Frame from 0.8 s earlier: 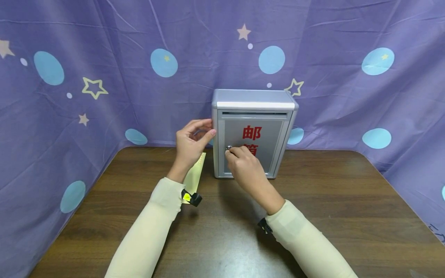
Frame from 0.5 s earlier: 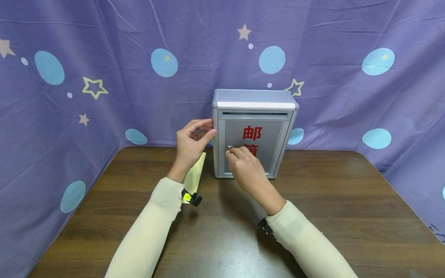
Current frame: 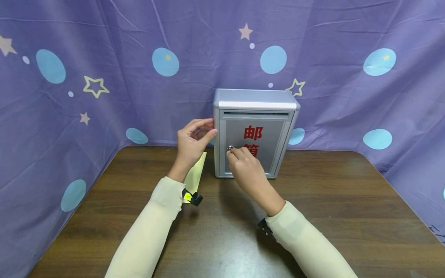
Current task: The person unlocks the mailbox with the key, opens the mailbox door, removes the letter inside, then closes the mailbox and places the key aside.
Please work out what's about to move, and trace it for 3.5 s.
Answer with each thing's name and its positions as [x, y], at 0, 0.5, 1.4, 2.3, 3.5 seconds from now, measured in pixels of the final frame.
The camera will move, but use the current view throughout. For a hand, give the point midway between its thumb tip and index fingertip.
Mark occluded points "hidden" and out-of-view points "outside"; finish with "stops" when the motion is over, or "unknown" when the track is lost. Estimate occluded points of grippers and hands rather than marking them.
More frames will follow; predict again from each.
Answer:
bunch of keys with black heads: [229, 149] [230, 150] [230, 151] [224, 175] [229, 191]
right hand: [225, 156] [225, 155] [225, 157] [218, 172] [227, 183]

